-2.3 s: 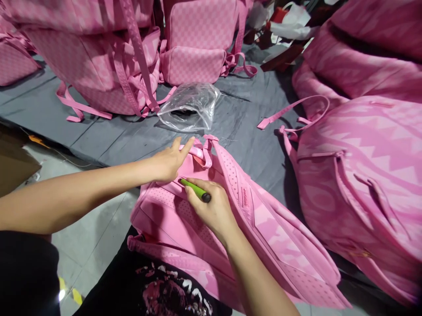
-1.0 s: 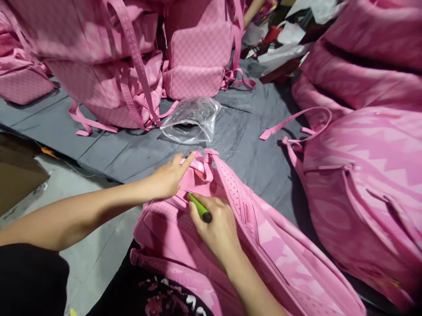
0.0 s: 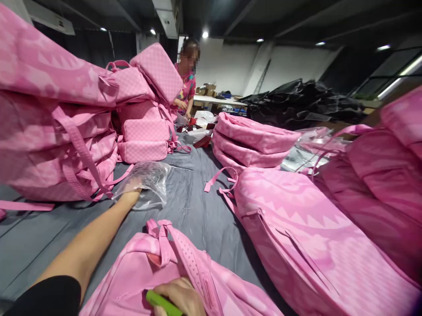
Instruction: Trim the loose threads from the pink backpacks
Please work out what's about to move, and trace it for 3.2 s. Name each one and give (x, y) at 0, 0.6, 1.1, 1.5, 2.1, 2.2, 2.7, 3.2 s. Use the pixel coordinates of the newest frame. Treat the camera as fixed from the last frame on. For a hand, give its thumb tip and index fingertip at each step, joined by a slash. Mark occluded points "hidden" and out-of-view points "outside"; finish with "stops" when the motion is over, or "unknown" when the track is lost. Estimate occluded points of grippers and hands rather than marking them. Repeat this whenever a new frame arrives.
green thread trimmer pen: (162, 309) (167, 306) outside (193, 312) outside outside (153, 315) (137, 313)
pink patterned backpack: (189, 309) (184, 285) (191, 315) outside outside outside outside outside
black card with pink bear: hidden hidden hidden (150, 278) outside outside hidden hidden

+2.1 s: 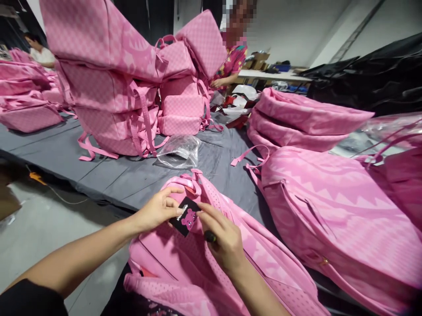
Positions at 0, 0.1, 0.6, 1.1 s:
green thread trimmer pen: (210, 236) (223, 223) (190, 211) (179, 211)
pink patterned backpack: (218, 255) (218, 255) (214, 250) (205, 241)
left hand: (186, 210)/(184, 195) (186, 210)/(183, 189) (167, 215)/(159, 189) (166, 214)/(160, 193)
right hand: (205, 220)/(197, 212) (203, 216)/(200, 208) (195, 208)/(189, 209) (185, 214)/(183, 214)

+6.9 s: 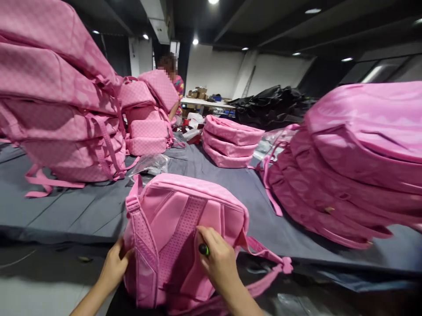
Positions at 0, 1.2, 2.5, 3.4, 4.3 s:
green thread trimmer pen: (204, 249) (196, 205) (202, 248) (212, 245) (219, 239)
pink patterned backpack: (185, 241) (180, 221) (175, 238) (176, 232) (172, 220)
left hand: (132, 245)/(127, 231) (162, 194)/(165, 187) (204, 218)/(195, 210) (197, 208)/(190, 199) (193, 222)/(188, 225)
right hand: (203, 241)/(193, 230) (197, 202)/(193, 193) (203, 249)/(201, 248) (204, 240)/(204, 245) (207, 230)/(209, 234)

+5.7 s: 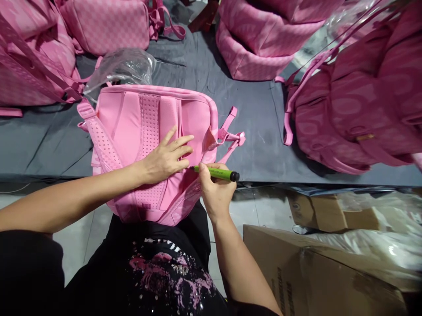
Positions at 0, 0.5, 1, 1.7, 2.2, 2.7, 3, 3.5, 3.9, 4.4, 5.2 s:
green thread trimmer pen: (215, 173) (208, 166) (210, 168) (205, 170) (244, 195) (248, 213) (191, 191) (186, 189) (192, 194) (194, 194) (193, 184)
pink patterned backpack: (155, 151) (155, 173) (158, 178) (161, 177) (166, 195) (218, 245) (207, 224) (203, 213) (201, 211) (196, 203) (197, 193)
left hand: (184, 162)/(181, 166) (185, 163)/(184, 164) (185, 163)/(183, 163) (185, 161)/(182, 161) (187, 162)/(181, 160) (184, 182)/(172, 188) (152, 160)/(169, 127) (162, 167)/(173, 121) (163, 164)/(177, 125) (163, 161)/(175, 120) (170, 155)/(191, 119)
right hand: (204, 165)/(205, 170) (197, 159)/(199, 168) (201, 162)/(201, 171) (199, 164)/(198, 170) (231, 192)/(224, 181) (233, 209)/(227, 200) (187, 188)/(177, 179) (178, 185)/(170, 177) (188, 190)/(178, 183) (188, 190)/(181, 181) (190, 182)/(184, 173)

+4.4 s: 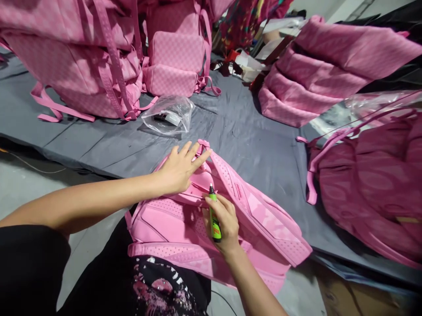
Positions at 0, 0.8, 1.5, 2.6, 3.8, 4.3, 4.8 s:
green thread trimmer pen: (214, 214) (213, 206) (217, 203) (207, 189) (205, 190) (204, 189) (207, 190)
pink patterned backpack: (214, 224) (216, 216) (214, 216) (204, 216) (201, 215) (205, 215) (217, 224)
left hand: (190, 178)/(210, 150) (195, 176)/(222, 152) (196, 175)/(215, 147) (194, 176)/(207, 147) (194, 175)/(205, 148) stops
right hand: (208, 210)/(207, 197) (209, 204)/(208, 193) (208, 200)/(210, 184) (201, 187)/(200, 185) (198, 185)/(198, 186) (199, 185)/(198, 185) (202, 186)/(200, 187)

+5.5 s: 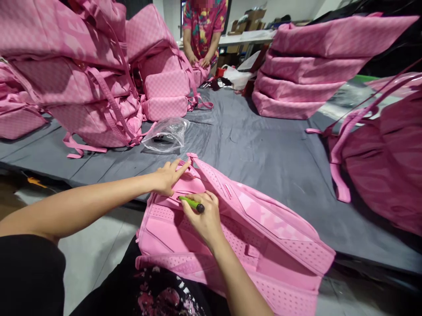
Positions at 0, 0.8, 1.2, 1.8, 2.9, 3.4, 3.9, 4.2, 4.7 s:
green thread trimmer pen: (192, 204) (179, 198) (184, 198) (180, 196) (185, 193) (188, 191) (188, 190) (199, 186) (215, 176)
pink patterned backpack: (231, 241) (227, 232) (221, 226) (216, 223) (204, 195) (201, 186) (198, 183) (197, 188) (197, 188)
black card with pink bear: hidden hidden hidden hidden hidden hidden hidden (163, 141) (191, 164)
left hand: (170, 192)/(189, 162) (167, 188)/(189, 163) (168, 187)/(189, 163) (167, 187)/(188, 162) (162, 152)/(168, 146) (170, 144)/(176, 141) (169, 143)/(173, 139) (161, 141)/(166, 140) (169, 168)/(171, 150)
right hand: (182, 199)/(182, 200) (175, 198)/(173, 194) (176, 195)/(176, 192) (174, 197)/(173, 193) (180, 192)/(179, 192) (180, 190)/(181, 190) (180, 188)/(181, 188) (196, 180)/(191, 177) (196, 169)/(196, 172)

